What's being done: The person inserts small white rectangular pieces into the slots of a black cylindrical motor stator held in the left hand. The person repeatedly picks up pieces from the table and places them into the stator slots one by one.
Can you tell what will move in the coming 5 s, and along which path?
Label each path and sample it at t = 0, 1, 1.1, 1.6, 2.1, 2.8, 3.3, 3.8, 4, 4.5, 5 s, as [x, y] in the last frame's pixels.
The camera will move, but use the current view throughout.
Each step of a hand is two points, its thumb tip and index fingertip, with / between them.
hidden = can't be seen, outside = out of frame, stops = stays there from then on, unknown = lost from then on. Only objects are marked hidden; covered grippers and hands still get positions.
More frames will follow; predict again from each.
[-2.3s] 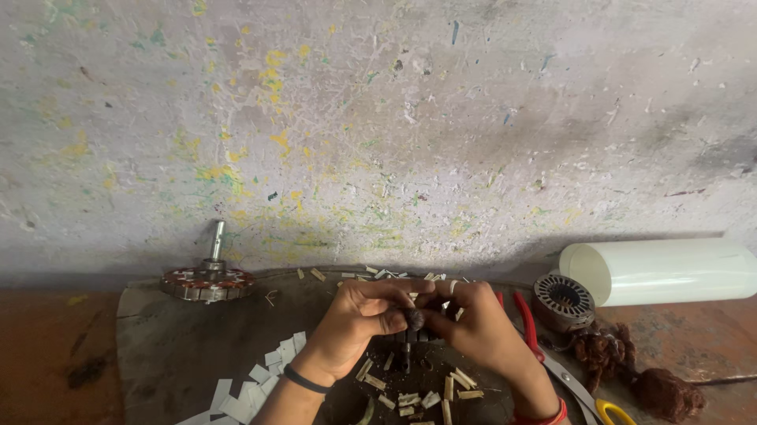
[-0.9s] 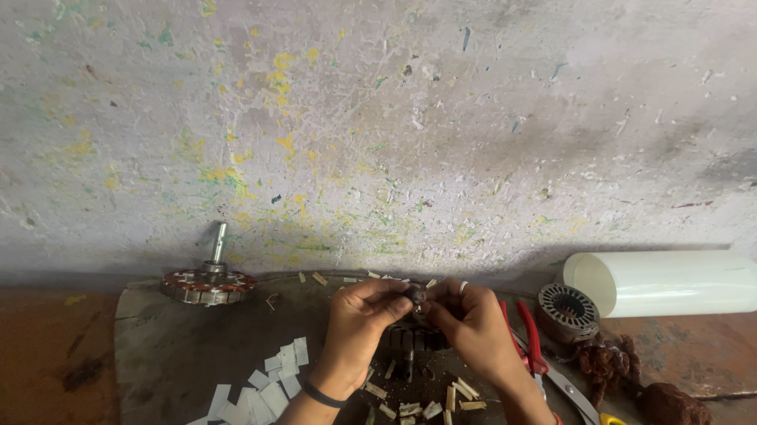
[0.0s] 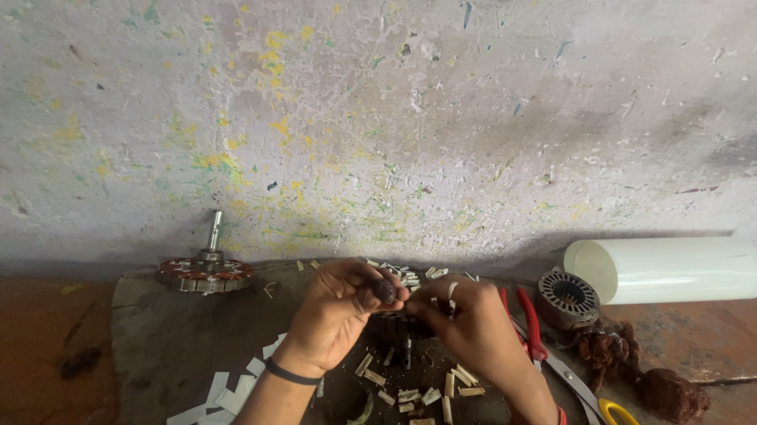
small dark ball of copper wire: [384, 290] [361, 301] [354, 275] [351, 266] [346, 261] [386, 280] [397, 288] [396, 284] [398, 286] [395, 280] [394, 279]
left hand: [377, 293]/[383, 280] [355, 301]/[357, 288] [353, 286]/[353, 274] [347, 277]/[346, 261] [337, 274]/[336, 255] [379, 285]/[381, 275] [390, 290]/[394, 279] [386, 286]/[390, 278] [387, 288]/[391, 278] [385, 281]/[387, 272] [384, 280]/[387, 273]
right hand: [416, 309]/[414, 293] [453, 334]/[437, 323] [442, 367]/[431, 365] [466, 308]/[464, 309] [474, 262]/[462, 266] [420, 368]/[423, 376] [429, 391]/[434, 397] [431, 359]/[461, 384] [418, 373]/[444, 388] [413, 324]/[407, 321] [457, 312]/[458, 337]

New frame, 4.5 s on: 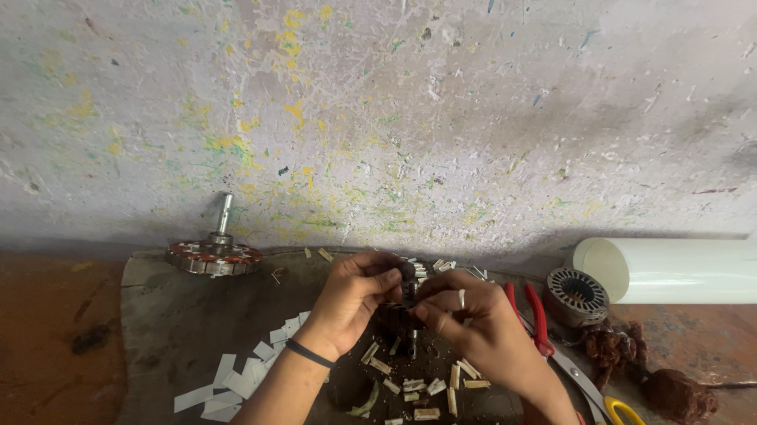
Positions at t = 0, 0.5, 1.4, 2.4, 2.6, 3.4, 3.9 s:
small dark ball of copper wire: [406, 272] [404, 270] [397, 264] stops
right hand: [425, 316]/[418, 313] [468, 306]/[469, 331] [522, 409]/outside [421, 310]/[425, 304] [457, 285]/[441, 288] [443, 308]/[454, 336] [511, 409]/[534, 414]

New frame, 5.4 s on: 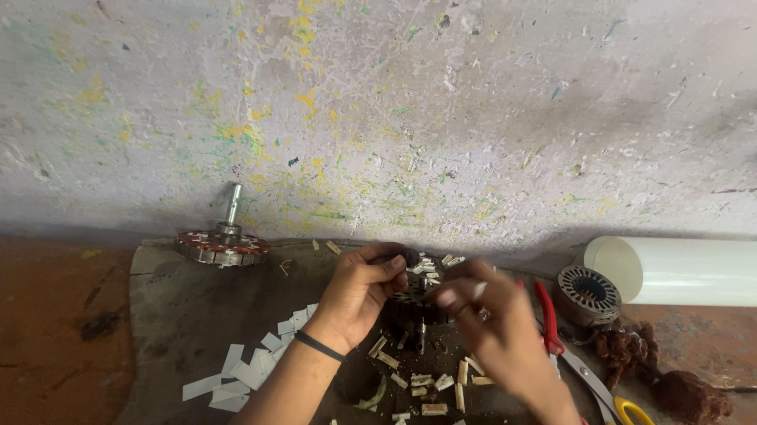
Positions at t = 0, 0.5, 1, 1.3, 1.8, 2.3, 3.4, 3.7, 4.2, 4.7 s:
small dark ball of copper wire: [409, 257] [414, 258] [411, 259] [408, 251] [424, 265] [448, 297] [432, 280] [438, 293] [440, 298] [443, 302]
left hand: [399, 260]/[402, 253] [402, 263]/[405, 255] [399, 263]/[402, 254] [404, 258]/[404, 246] [420, 271]/[419, 257] [440, 305]/[443, 286] [422, 283]/[424, 267] [432, 299]/[433, 281] [430, 301]/[434, 283] [433, 307]/[435, 289]
right hand: [449, 297]/[441, 300] [451, 362]/[446, 371] [519, 276]/[530, 314] [563, 245]/[582, 252] [428, 295]/[427, 279] [467, 265]/[465, 257] [433, 298]/[430, 290] [459, 285]/[464, 276] [467, 277]/[468, 274] [467, 279]/[468, 274]

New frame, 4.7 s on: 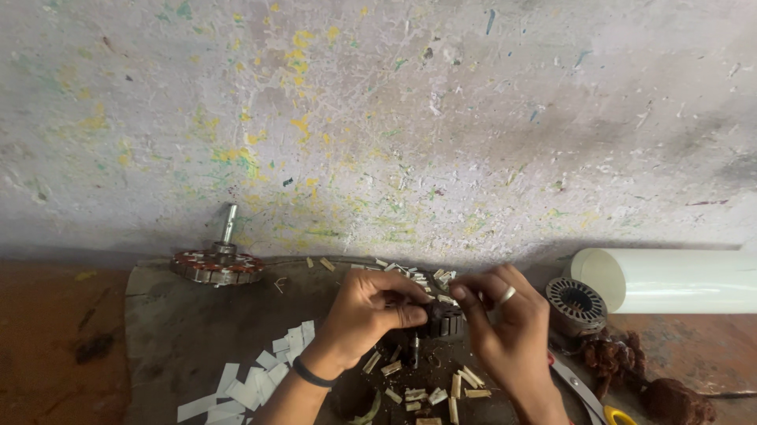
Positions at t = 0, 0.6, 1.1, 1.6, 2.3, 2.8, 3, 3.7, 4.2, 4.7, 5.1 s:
small dark ball of copper wire: [433, 312] [433, 301] [424, 279] [427, 284] [441, 315] [405, 257] [408, 264] [415, 285] [417, 295] [420, 290] [429, 296]
left hand: [424, 317]/[425, 300] [425, 308]/[423, 292] [414, 289]/[415, 268] [418, 289]/[423, 272] [437, 323]/[441, 304] [400, 266]/[398, 249] [404, 273]/[401, 255] [409, 286]/[410, 275] [408, 296]/[419, 286] [412, 294]/[415, 279] [422, 305]/[427, 276]
right hand: [455, 290]/[456, 285] [459, 295]/[460, 288] [431, 304]/[428, 301] [436, 300]/[433, 304] [480, 273]/[468, 269] [467, 310]/[493, 250] [416, 305]/[426, 286] [426, 317]/[420, 307] [439, 312]/[433, 299] [430, 317]/[428, 305] [443, 292]/[446, 281]

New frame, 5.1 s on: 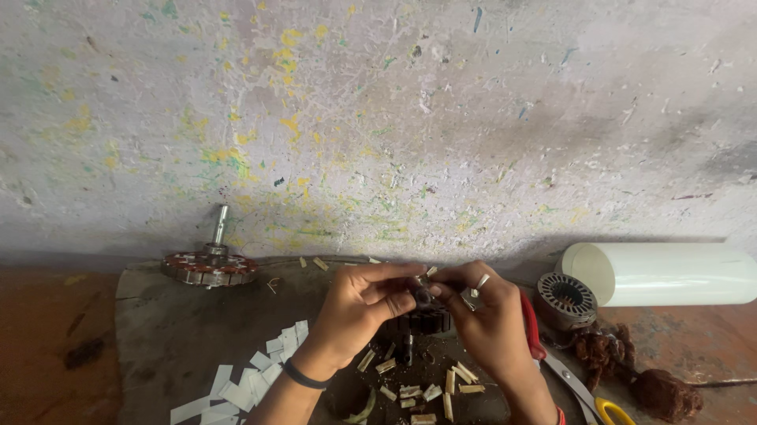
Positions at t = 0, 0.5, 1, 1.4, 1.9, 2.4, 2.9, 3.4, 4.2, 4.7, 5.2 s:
small dark ball of copper wire: [421, 294] [420, 282] [426, 373] [386, 304] [384, 302] [397, 311] [398, 301] [397, 270] [375, 255] [402, 268] [428, 295]
left hand: [414, 303]/[419, 274] [412, 290]/[417, 268] [411, 367]/[431, 356] [375, 306]/[390, 287] [374, 311]/[389, 285] [389, 314]/[402, 292] [386, 303]/[401, 285] [391, 274]/[398, 264] [372, 265]/[377, 252] [398, 278]/[396, 256] [422, 305]/[423, 286]
right hand: [435, 290]/[438, 279] [435, 297]/[435, 292] [426, 373]/[422, 363] [432, 295]/[434, 293] [442, 289]/[442, 283] [434, 289]/[434, 292] [417, 341]/[413, 332] [418, 367]/[416, 370] [410, 417]/[396, 407] [408, 310]/[416, 276] [446, 287]/[447, 283]

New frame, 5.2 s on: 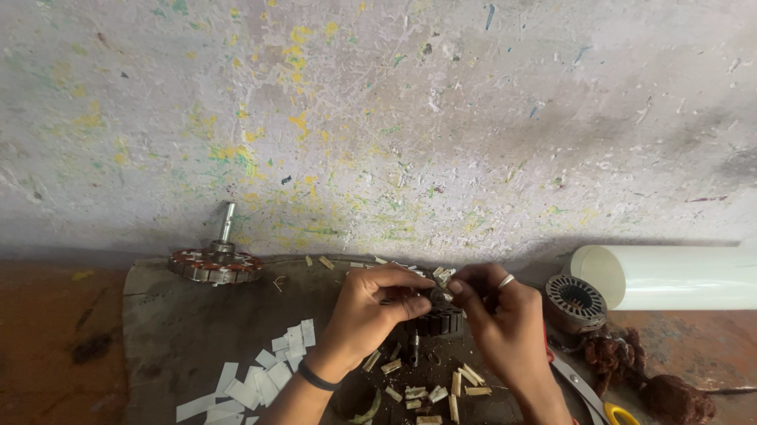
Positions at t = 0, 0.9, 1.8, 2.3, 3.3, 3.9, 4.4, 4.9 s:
small dark ball of copper wire: [434, 296] [428, 300] [427, 298] [401, 308] [392, 297] [388, 280] [388, 293] [388, 287]
left hand: [428, 307]/[429, 287] [425, 305]/[427, 290] [421, 302]/[428, 286] [393, 316]/[405, 293] [377, 300]/[393, 279] [378, 290]/[390, 271] [377, 300]/[390, 279] [376, 291]/[389, 271]
right hand: [453, 288]/[454, 285] [441, 307]/[443, 297] [439, 329]/[433, 309] [425, 315]/[426, 303] [427, 306]/[431, 301] [432, 303]/[439, 298] [452, 277]/[442, 285] [450, 290]/[449, 304]

